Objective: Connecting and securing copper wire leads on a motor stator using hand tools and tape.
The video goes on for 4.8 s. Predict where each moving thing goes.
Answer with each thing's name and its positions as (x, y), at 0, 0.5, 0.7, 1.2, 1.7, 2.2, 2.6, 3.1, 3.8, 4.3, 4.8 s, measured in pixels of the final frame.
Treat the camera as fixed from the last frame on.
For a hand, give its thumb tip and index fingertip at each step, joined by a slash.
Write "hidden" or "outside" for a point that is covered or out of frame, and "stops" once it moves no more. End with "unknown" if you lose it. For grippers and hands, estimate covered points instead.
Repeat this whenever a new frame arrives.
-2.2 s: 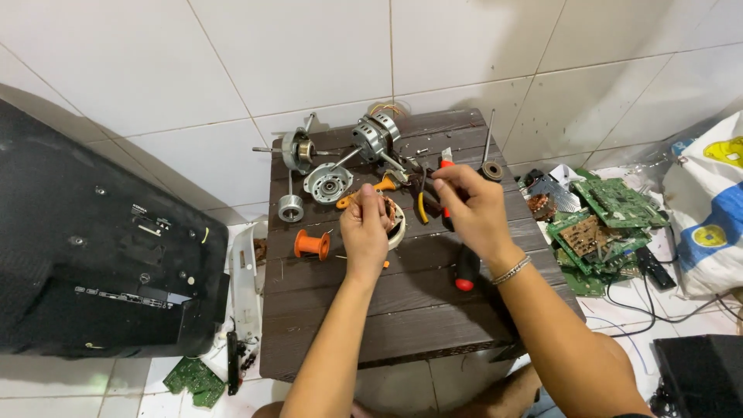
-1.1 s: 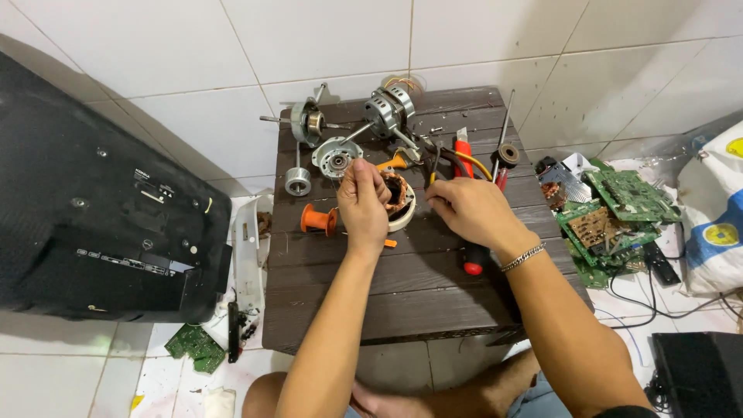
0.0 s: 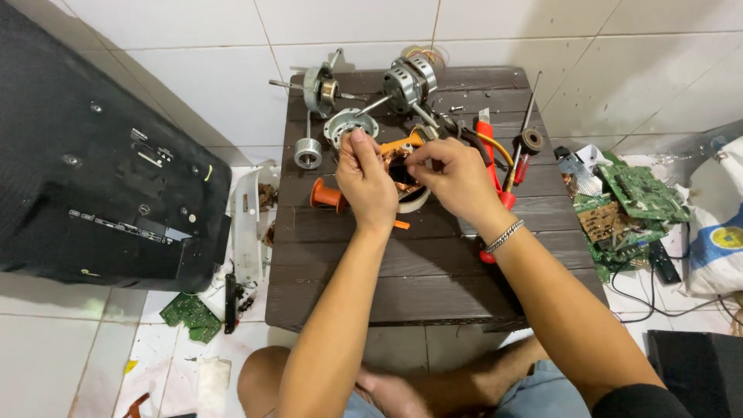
thin copper wire strand: (391, 159) (420, 146) (424, 143) (427, 147) (414, 144) (404, 154) (400, 154) (398, 156) (393, 165) (392, 171) (388, 172)
left hand: (356, 132)/(378, 158) (413, 142)/(416, 145) (421, 150)/(421, 146) (424, 155)/(420, 163) (384, 138)/(400, 163) (372, 136)/(391, 163) (371, 136)/(391, 162) (368, 135)/(390, 160) (366, 133)/(386, 159) (360, 131)/(376, 158) (362, 131)/(374, 157)
right hand: (414, 172)/(411, 164) (422, 153)/(421, 142) (428, 148)/(428, 138) (437, 149)/(435, 146) (436, 146)/(438, 145) (417, 165)/(420, 160) (414, 171)/(416, 168) (411, 171)/(413, 168) (406, 183)/(408, 179) (410, 186)/(407, 184) (404, 201)/(405, 182)

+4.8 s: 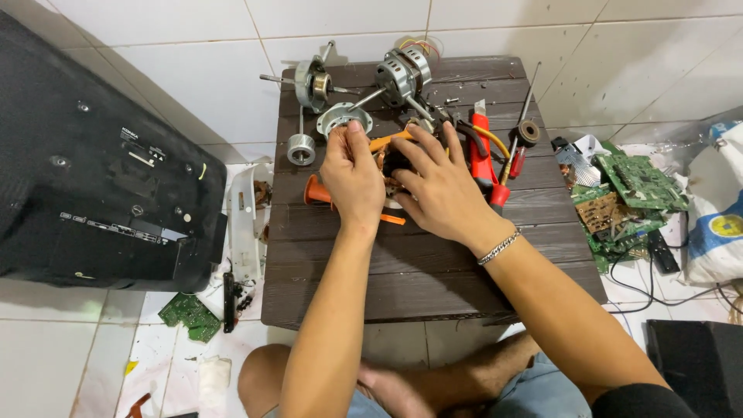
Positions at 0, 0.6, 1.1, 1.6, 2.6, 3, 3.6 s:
thin copper wire strand: (382, 166) (382, 164) (382, 163) (382, 163) (386, 163) (389, 162) (395, 190)
left hand: (354, 124)/(367, 151) (357, 124)/(369, 151) (358, 124)/(369, 152) (358, 125)/(370, 151) (361, 128)/(373, 155) (366, 130)/(375, 156) (398, 202)/(375, 201)
right hand: (399, 195)/(401, 176) (391, 191)/(402, 177) (388, 187)/(398, 170) (389, 181)/(389, 175) (402, 171)/(398, 174) (410, 173)/(403, 168) (407, 179)/(402, 168)

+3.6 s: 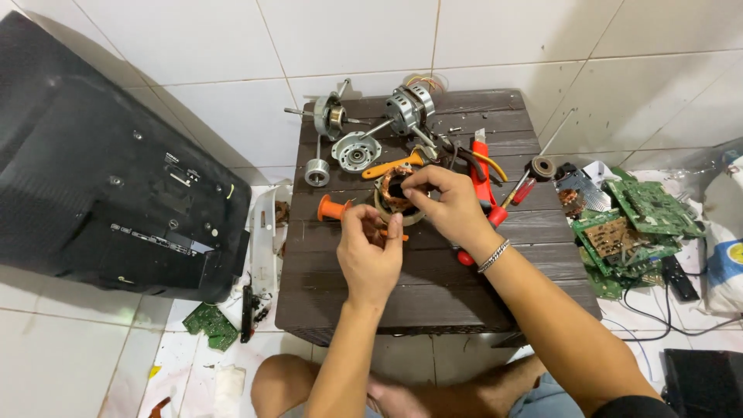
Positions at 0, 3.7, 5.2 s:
thin copper wire strand: (397, 203) (443, 152) (398, 188)
copper-wound motor stator: (398, 187) (398, 187) (402, 203)
left hand: (399, 213)/(379, 213) outside (389, 218)/(396, 206)
right hand: (409, 194)/(404, 185) (458, 135)/(462, 127) (408, 182)/(397, 176)

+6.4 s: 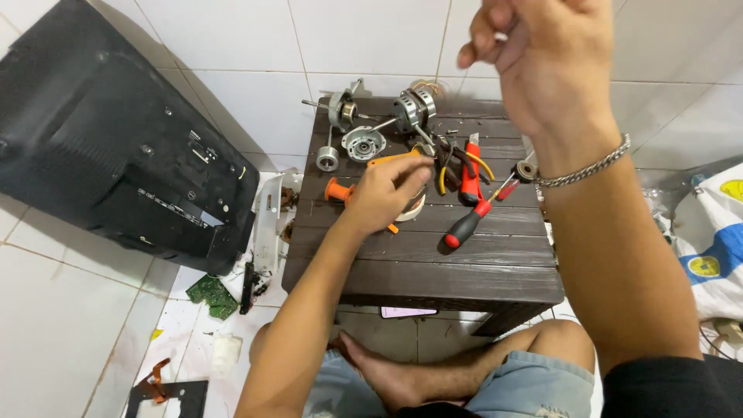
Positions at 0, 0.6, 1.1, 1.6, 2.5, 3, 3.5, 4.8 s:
thin copper wire strand: (462, 104) (430, 101) (446, 106) (423, 105) (402, 127) (490, 96) (461, 36) (504, 83)
left hand: (412, 170)/(425, 159) (440, 37)/(450, 71) (412, 168)/(416, 172) (430, 23)/(436, 59) (406, 203)/(402, 197) (421, 165)/(440, 148) outside/(453, 30) (462, 86)/(433, 117)
right hand: outside (425, 134)/(411, 144) outside/(517, 6) (413, 139)/(408, 146) (413, 93)/(400, 109) unknown

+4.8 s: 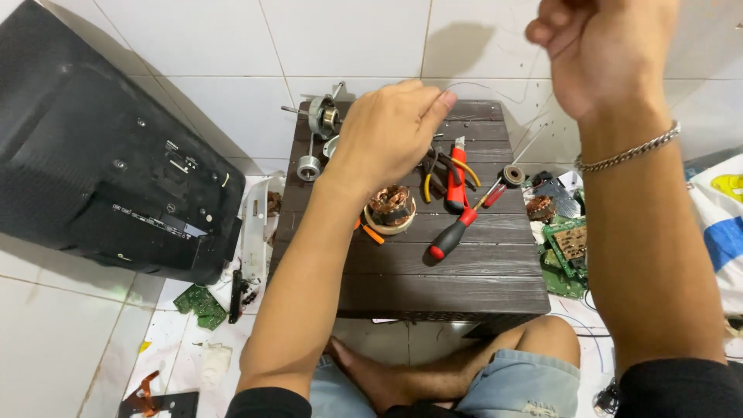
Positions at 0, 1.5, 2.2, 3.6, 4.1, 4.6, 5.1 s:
thin copper wire strand: (493, 88) (480, 124) (492, 110) (483, 174) (419, 132) (423, 117) (487, 75)
left hand: (448, 94)/(420, 125) (411, 213)/(392, 203) (407, 180)/(407, 181) (413, 216)/(393, 212) (415, 218)/(396, 212) (414, 217)/(396, 211) (409, 202)/(397, 193)
right hand: outside outside (549, 2)/(540, 0) (501, 167)/(504, 200) (434, 122)/(443, 163) (434, 110)/(443, 150) (510, 89)/(499, 117)

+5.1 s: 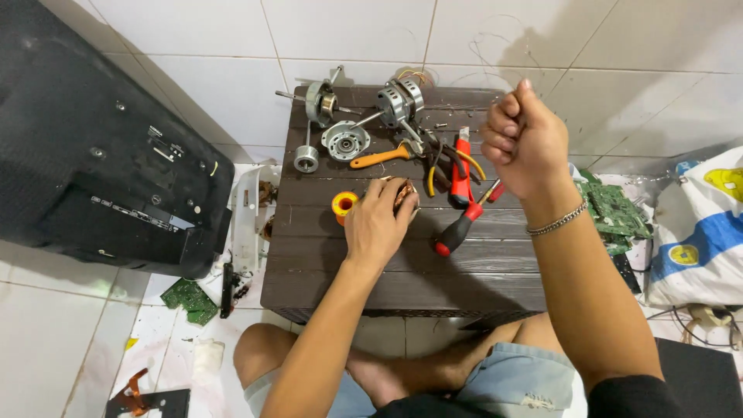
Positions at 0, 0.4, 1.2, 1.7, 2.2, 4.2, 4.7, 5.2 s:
thin copper wire strand: (505, 64) (469, 126) (467, 167) (457, 187) (445, 232) hidden hidden hidden
left hand: (416, 198)/(402, 189) (418, 149)/(412, 154) (417, 218)/(387, 181) (417, 223)/(394, 180) (418, 216)/(401, 180) outside (99, 378)/(107, 382) outside/(73, 403)
right hand: (529, 80)/(517, 110) (519, 111)/(559, 73) (484, 162)/(487, 180) (470, 187)/(498, 206) (455, 247)/(478, 263) outside unknown

